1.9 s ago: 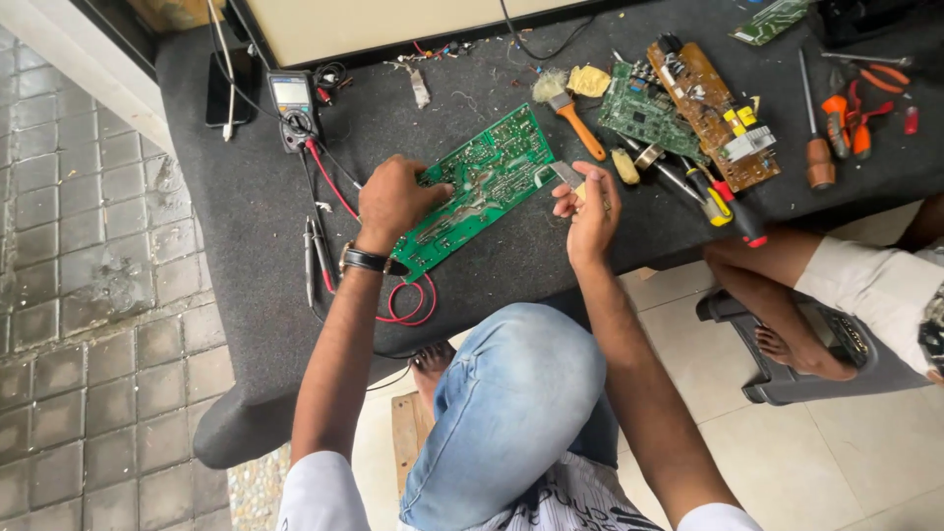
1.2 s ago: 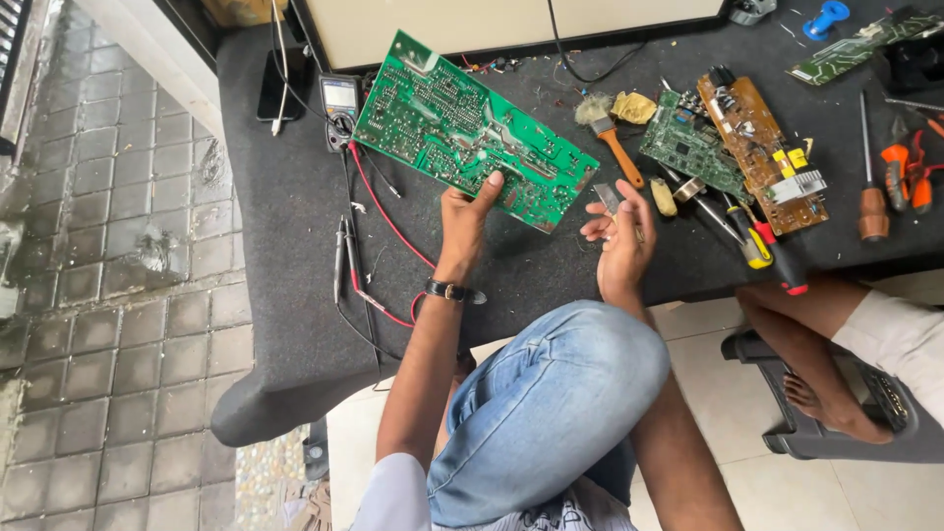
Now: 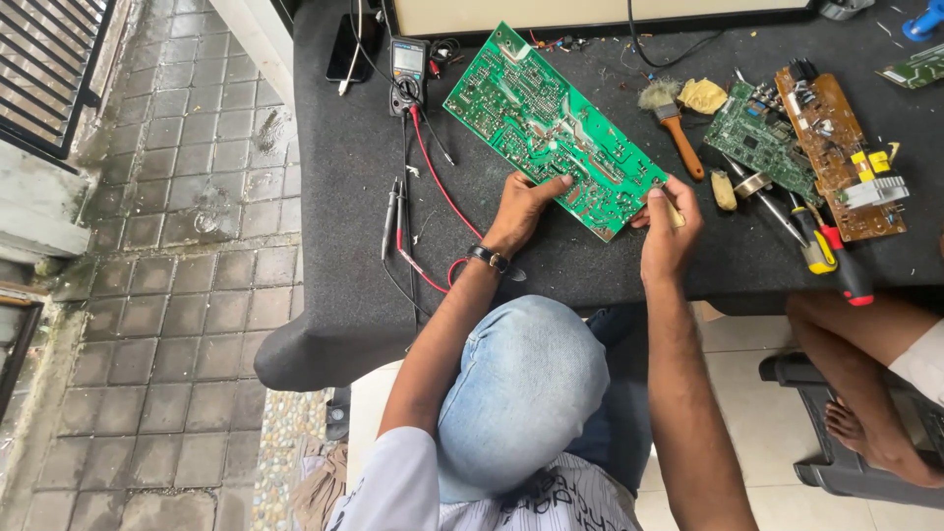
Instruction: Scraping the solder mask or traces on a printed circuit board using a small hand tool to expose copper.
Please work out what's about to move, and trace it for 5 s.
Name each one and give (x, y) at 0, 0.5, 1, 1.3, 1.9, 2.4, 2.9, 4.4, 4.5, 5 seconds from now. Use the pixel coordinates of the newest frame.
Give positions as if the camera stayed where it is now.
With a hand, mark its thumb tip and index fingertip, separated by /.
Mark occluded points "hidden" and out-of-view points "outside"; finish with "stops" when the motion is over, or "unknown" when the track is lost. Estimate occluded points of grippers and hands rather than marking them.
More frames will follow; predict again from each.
large green circuit board: (553, 131) (554, 132) (555, 133) (554, 132) (554, 134) (556, 140) (557, 147) (564, 151) (566, 152) (575, 156)
left hand: (577, 176)/(574, 165) (577, 185)/(573, 167) (575, 187)/(572, 169) (573, 187)/(571, 170) (572, 187)/(570, 171) (570, 184)/(570, 169) (566, 182)/(568, 170) (559, 187)/(562, 181) (559, 188)/(562, 180) (568, 181)/(567, 178)
right hand: (656, 192)/(660, 175) (651, 192)/(657, 180) (651, 193)/(657, 181) (649, 194)/(655, 182) (649, 195)/(655, 182) (656, 191)/(657, 181) (661, 191)/(656, 181) (675, 187)/(658, 179) stops

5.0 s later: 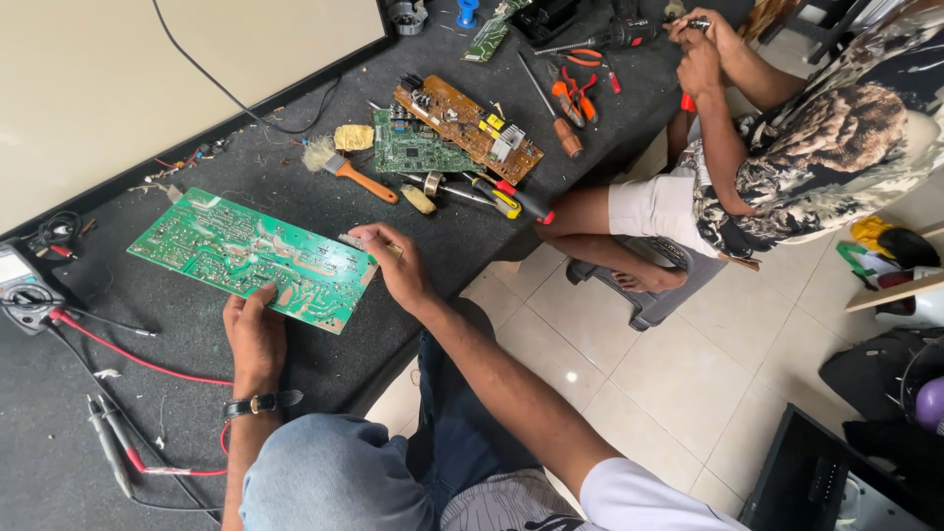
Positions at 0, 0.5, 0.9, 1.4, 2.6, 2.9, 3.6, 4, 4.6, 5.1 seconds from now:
large green circuit board: (254, 260) (256, 260) (250, 259) (253, 255) (233, 251) (234, 249) (232, 257) stops
small scraper blade with pale yellow handle: (369, 245) (371, 244) (371, 247) (374, 242) (396, 243) (397, 243) (390, 244) stops
left hand: (270, 281)/(268, 279) (268, 281)/(266, 277) (258, 290)/(256, 289) (257, 294)/(249, 311) (291, 298)/(281, 279) (299, 296)/(288, 279) (214, 292)/(258, 267) (215, 295)/(257, 269) (208, 296)/(250, 269) (225, 299)/(257, 274)
right hand: (362, 231)/(347, 230) (363, 231)/(350, 228) (359, 241)/(352, 232) (365, 238)/(354, 236) (366, 236)/(363, 226) (371, 234)/(367, 223) (366, 235)/(362, 221) stops

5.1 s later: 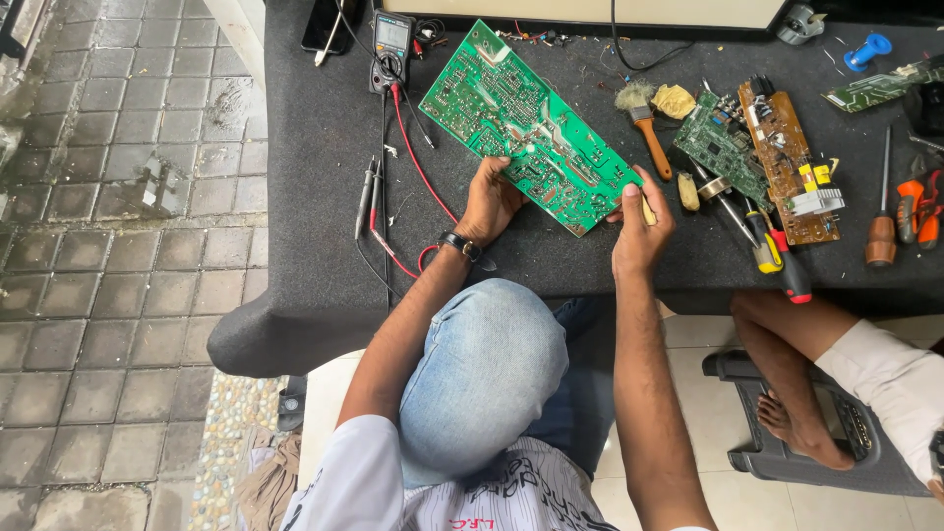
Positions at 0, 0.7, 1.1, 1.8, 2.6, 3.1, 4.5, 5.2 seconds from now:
right hand: (631, 186)/(641, 167) (642, 189)/(660, 165) (640, 190)/(659, 165) (632, 190)/(647, 169) (625, 190)/(640, 167) (625, 190)/(640, 168) (632, 192)/(634, 173) (603, 200)/(612, 181)

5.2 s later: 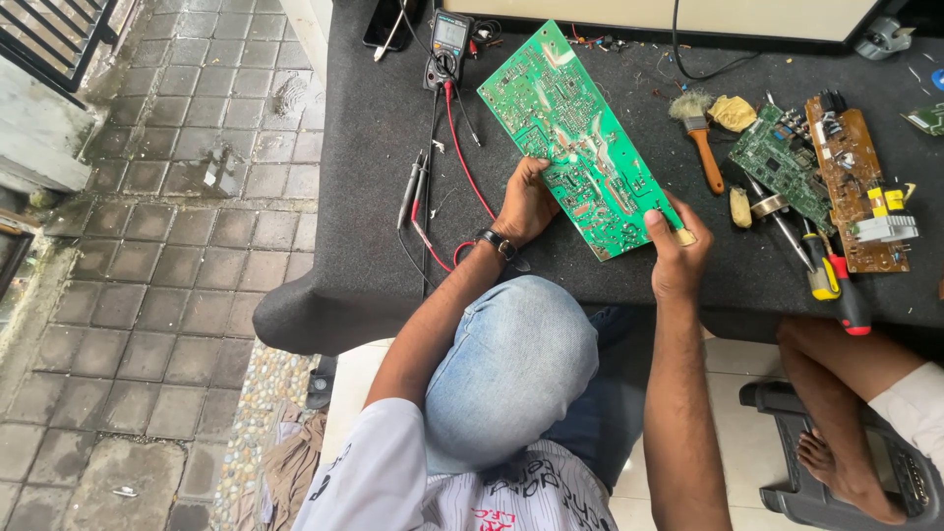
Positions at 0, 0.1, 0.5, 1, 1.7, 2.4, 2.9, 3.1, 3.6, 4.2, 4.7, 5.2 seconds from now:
large green circuit board: (578, 140) (578, 140) (597, 145) (609, 144) (603, 161) (617, 160) stops
small scraper blade with pale yellow handle: (683, 235) (681, 238) (701, 243) (707, 247) (698, 250) (715, 251) (706, 255) (702, 256) (702, 254) (709, 254) (710, 254) (699, 254)
left hand: (547, 156)/(575, 162) (546, 157)/(574, 163) (567, 155)/(594, 173) (579, 161)/(574, 168) (570, 176)/(564, 165) (578, 176)/(569, 169) (578, 181)/(569, 177) (577, 180)/(569, 178) (577, 182)/(568, 180) (577, 185)/(570, 182) (577, 176)/(570, 175) (577, 176)/(560, 187)
right hand: (648, 208)/(659, 189) (640, 211)/(651, 194) (670, 211)/(674, 201) (678, 213)/(686, 196) (662, 229)/(681, 202) (687, 220)/(696, 204) (675, 232)/(687, 207) (670, 235)/(682, 207) (670, 233)/(681, 206) (681, 228)/(690, 204) (680, 226)/(688, 208) (669, 231)/(682, 206)

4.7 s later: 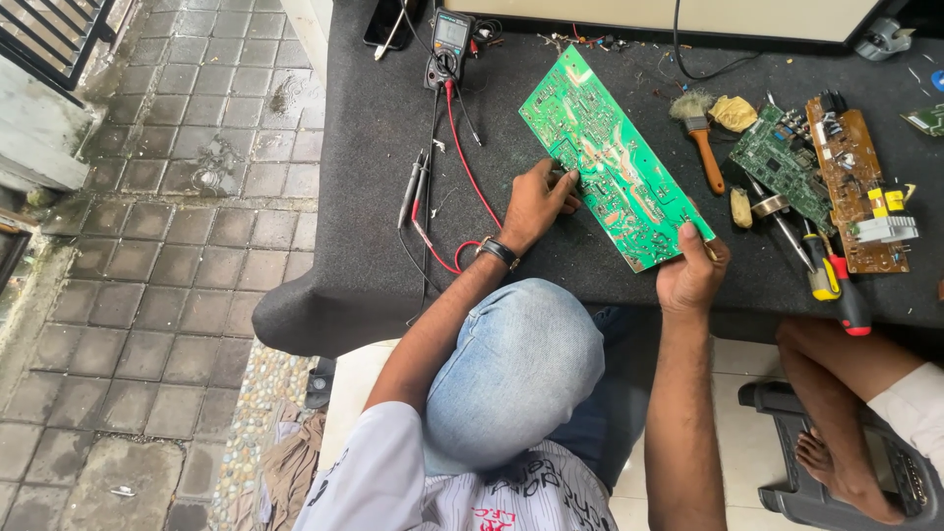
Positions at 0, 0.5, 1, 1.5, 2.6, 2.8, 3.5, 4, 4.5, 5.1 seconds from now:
right hand: (680, 223)/(688, 206) (669, 229)/(682, 204) (661, 232)/(674, 205) (659, 231)/(672, 203) (661, 231)/(675, 204) (660, 230)/(675, 203) (662, 229)/(676, 203) (661, 230)/(675, 204) (661, 231)/(675, 203) (669, 226)/(679, 202)

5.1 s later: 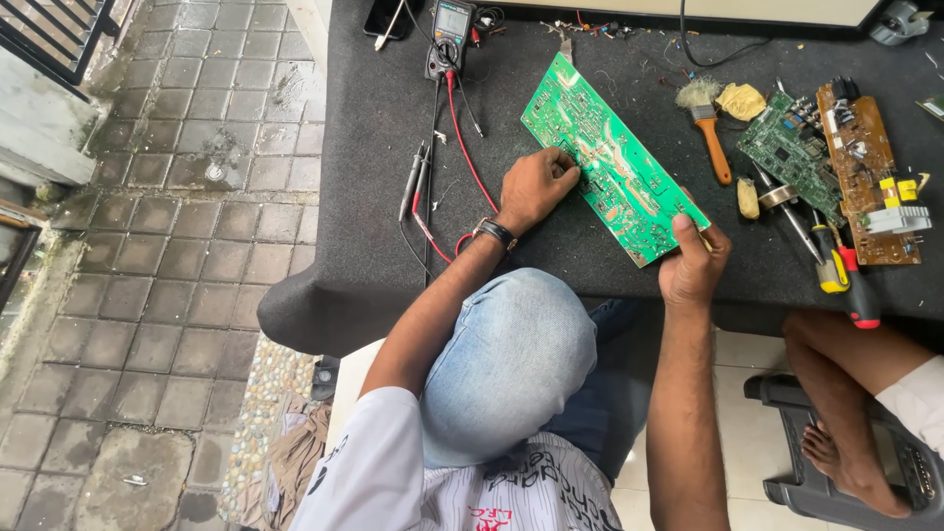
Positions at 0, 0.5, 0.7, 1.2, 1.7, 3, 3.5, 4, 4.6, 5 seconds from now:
left hand: (577, 171)/(571, 171) (576, 174)/(570, 169) (576, 173)/(570, 169) (577, 175)/(570, 170) (576, 174)/(570, 170) (566, 154)/(573, 171) (576, 174)/(571, 169) stops

